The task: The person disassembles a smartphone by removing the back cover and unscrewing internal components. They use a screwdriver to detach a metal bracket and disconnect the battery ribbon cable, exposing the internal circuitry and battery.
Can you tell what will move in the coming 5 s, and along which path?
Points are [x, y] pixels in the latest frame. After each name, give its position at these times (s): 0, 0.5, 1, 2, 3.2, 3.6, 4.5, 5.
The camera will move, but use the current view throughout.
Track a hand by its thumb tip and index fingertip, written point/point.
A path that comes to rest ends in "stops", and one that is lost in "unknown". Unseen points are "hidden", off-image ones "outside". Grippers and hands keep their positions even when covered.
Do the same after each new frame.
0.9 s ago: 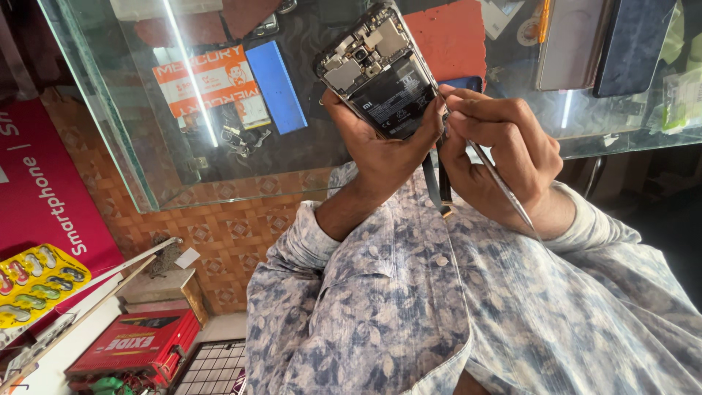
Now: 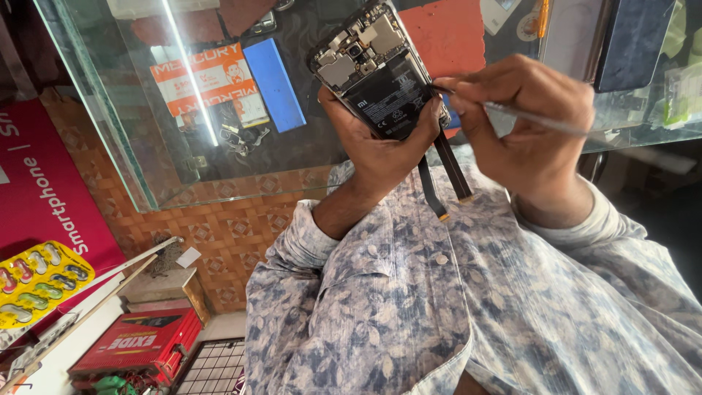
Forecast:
opened smartphone with exposed battery: [378, 77] [381, 80] [383, 78] [401, 73] [389, 80] [392, 88] [385, 100] [364, 43]
thin metal pry tool: [537, 121] [566, 77] [556, 85] [553, 113] [494, 167] [561, 100] [547, 135] [463, 104]
left hand: [433, 106]/[361, 70] [439, 116]/[360, 56] [436, 110]/[363, 51] [421, 79]/[383, 43] [413, 96]/[374, 71] [406, 103]/[372, 71] [398, 118]/[364, 70] [386, 58]/[339, 22]
right hand: [456, 91]/[468, 92] [471, 90]/[482, 83] [463, 94]/[477, 87] [487, 95]/[508, 87] [438, 94]/[465, 117] [464, 86]/[483, 90] [450, 113]/[477, 119] [412, 71]/[439, 76]

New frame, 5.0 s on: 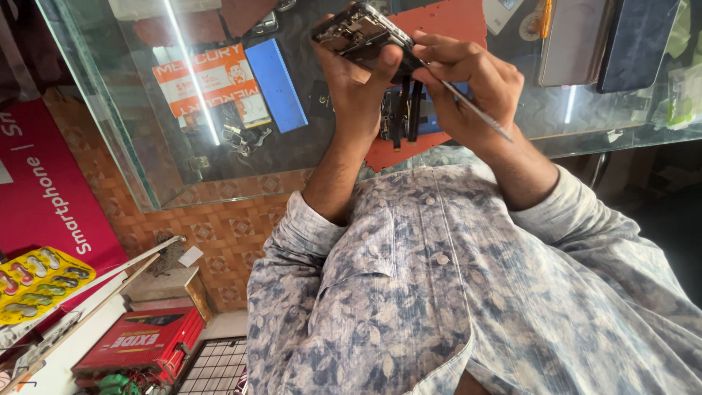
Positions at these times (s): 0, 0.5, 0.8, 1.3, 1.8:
opened smartphone with exposed battery: [367, 42] [313, 54] [291, 70] [303, 90] [320, 101]
thin metal pry tool: [466, 102] [512, 63] [423, 123] [453, 56] [443, 18]
blue phone back cover: [428, 110] [428, 110] [429, 111] [463, 45] [455, 7]
left hand: [389, 57]/[342, 20] [309, 40]/[271, 30] [278, 53]/[259, 36] [290, 72]/[266, 53] [309, 86]/[284, 65]
right hand: [414, 69]/[442, 74] [460, 79]/[452, 65] [417, 145]/[428, 82] [438, 77]/[483, 25] [430, 38]/outside

